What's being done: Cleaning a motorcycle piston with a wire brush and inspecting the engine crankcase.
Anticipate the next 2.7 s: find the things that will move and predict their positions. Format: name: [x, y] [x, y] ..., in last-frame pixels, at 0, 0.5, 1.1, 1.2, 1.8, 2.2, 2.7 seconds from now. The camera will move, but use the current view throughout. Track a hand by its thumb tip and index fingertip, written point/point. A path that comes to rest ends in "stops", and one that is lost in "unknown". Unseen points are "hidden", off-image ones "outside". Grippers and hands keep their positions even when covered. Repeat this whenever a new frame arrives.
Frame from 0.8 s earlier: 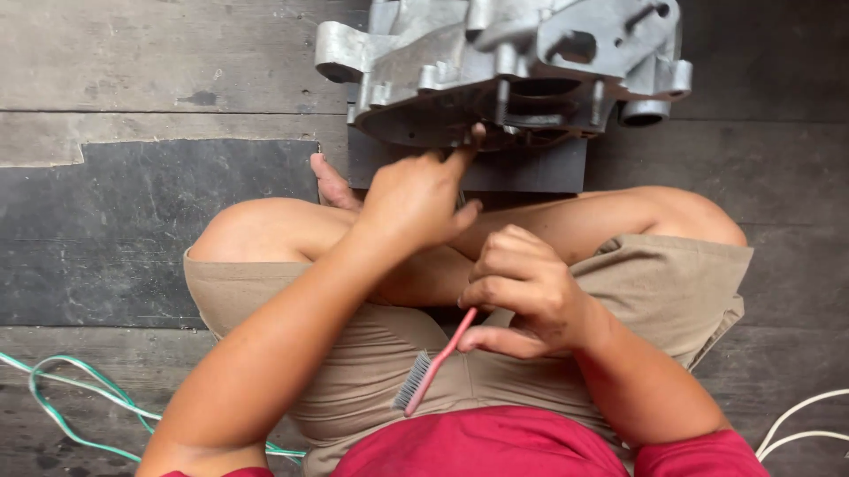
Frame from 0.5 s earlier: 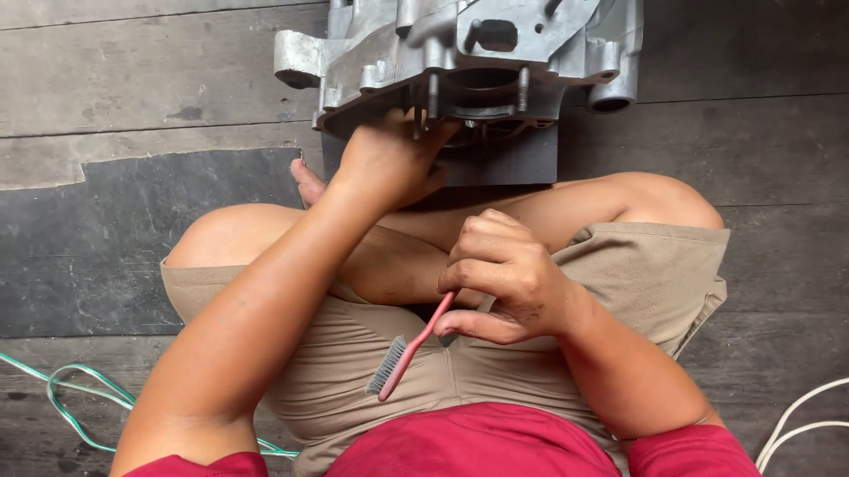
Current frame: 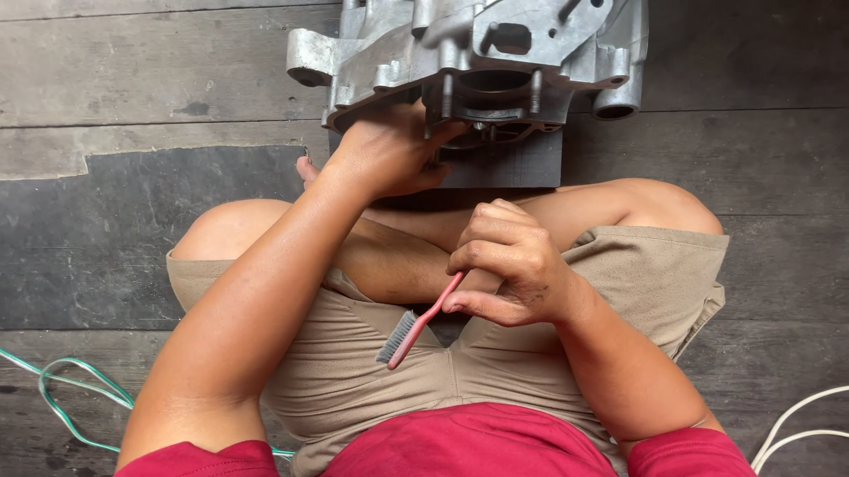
small red-handled wire brush: [427, 317] [419, 246] [430, 230] [409, 263] [432, 226] [425, 233] [404, 272]
left hand: [443, 171]/[459, 125] [340, 242]/[365, 168] [331, 252]/[366, 185] [338, 256]/[375, 190] [341, 251]/[378, 192] [341, 237]/[376, 187] [356, 243]/[389, 194]
right hand: [440, 302]/[449, 277] [431, 239]/[444, 227] [434, 224]/[451, 216] [410, 254]/[430, 237] [432, 226]/[446, 218] [424, 231]/[439, 225] [408, 254]/[429, 246]

